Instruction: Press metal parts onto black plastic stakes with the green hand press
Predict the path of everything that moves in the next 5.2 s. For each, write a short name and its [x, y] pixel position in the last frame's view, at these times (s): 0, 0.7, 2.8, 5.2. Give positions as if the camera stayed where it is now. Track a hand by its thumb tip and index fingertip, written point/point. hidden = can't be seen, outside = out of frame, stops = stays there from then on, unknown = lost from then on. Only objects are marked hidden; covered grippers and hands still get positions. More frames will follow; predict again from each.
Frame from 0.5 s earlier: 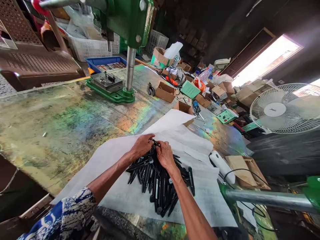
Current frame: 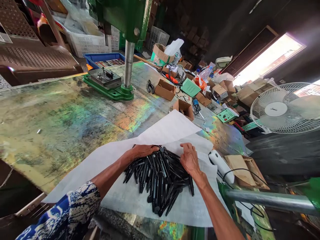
long white foam sheet: [178, 132] [177, 131] [114, 117] hidden
pile of black plastic stakes: [159, 175] [152, 174] stops
left hand: [158, 148]/[161, 149] [160, 149]/[160, 153] [114, 129]/[120, 132] unknown
right hand: [184, 155]/[178, 147] [188, 140]/[183, 141] [105, 142]/[88, 140] unknown

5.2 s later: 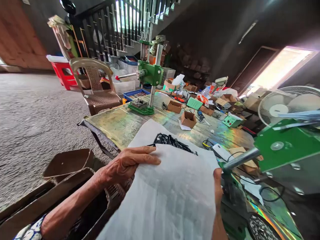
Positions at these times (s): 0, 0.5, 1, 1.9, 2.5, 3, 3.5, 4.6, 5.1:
long white foam sheet: [170, 197] [220, 180] [177, 187] [178, 171] [186, 179] [174, 192] [103, 201] [103, 173] [109, 180]
left hand: [148, 166]/[160, 163] [161, 158]/[164, 161] [151, 166]/[151, 170] [141, 157]/[142, 161] [141, 185]/[133, 196] [97, 232]/outside unknown

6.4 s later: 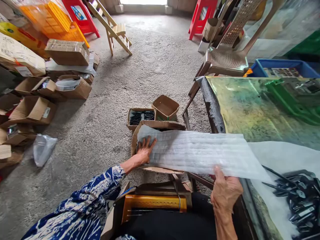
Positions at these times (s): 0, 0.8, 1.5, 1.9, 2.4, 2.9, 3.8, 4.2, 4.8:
long white foam sheet: [195, 152] [183, 147] [180, 146] [179, 147] [180, 147] [179, 147] [180, 147] [181, 149] [191, 153]
left hand: [146, 162]/[156, 140] [176, 154]/[177, 143] [178, 156]/[178, 144] [177, 156]/[178, 144] [177, 156]/[178, 144] [177, 156]/[178, 143] [175, 155]/[178, 144] [174, 142]/[177, 135] [180, 138]/[180, 135]
right hand: [216, 165]/[216, 170] [192, 155]/[192, 160] [196, 156]/[197, 158] [198, 159]/[198, 159] [196, 160]/[196, 161] [197, 160]/[196, 162] [197, 161]/[194, 162] [203, 163]/[204, 158] [218, 169]/[229, 160]

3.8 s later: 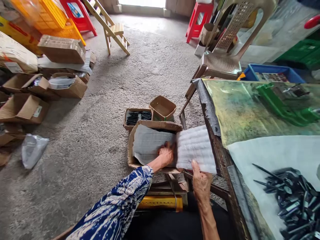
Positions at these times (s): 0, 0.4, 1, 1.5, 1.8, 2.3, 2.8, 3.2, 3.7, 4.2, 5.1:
long white foam sheet: [177, 147] [177, 149] [188, 153] [229, 176] outside outside outside outside outside outside outside
left hand: [172, 155]/[175, 144] [171, 142]/[173, 136] [176, 138]/[177, 136] [198, 143]/[197, 143] [255, 214]/[248, 216] outside unknown
right hand: [193, 161]/[191, 162] [199, 162]/[200, 158] [213, 168]/[223, 159] [285, 225]/[281, 206] outside unknown

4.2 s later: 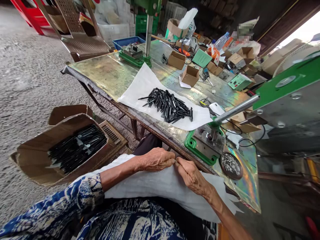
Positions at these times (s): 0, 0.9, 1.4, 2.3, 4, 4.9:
long white foam sheet: [158, 183] [152, 184] [154, 186] [155, 183] [153, 188] [153, 192]
left hand: [172, 161]/[167, 164] [170, 159]/[169, 163] [171, 160]/[165, 162] [169, 171]/[165, 168] [165, 176]/[158, 175] [161, 181]/[158, 179]
right hand: [176, 163]/[178, 171] [175, 155]/[179, 165] [170, 164]/[174, 169] [174, 166]/[173, 171] [167, 175]/[175, 180] unknown

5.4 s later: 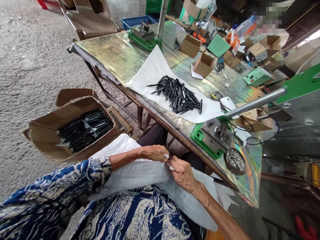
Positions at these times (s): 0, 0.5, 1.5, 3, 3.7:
long white foam sheet: [158, 175] [159, 178] [159, 176] [164, 172] [161, 172]
left hand: [165, 162]/[162, 162] [162, 170]/[162, 169] [162, 165]/[165, 167] [163, 158]/[167, 161] [171, 160]/[165, 161]
right hand: [172, 166]/[167, 168] [166, 169]/[171, 175] [165, 171]/[171, 175] [174, 165]/[176, 166] [171, 169]/[173, 171]

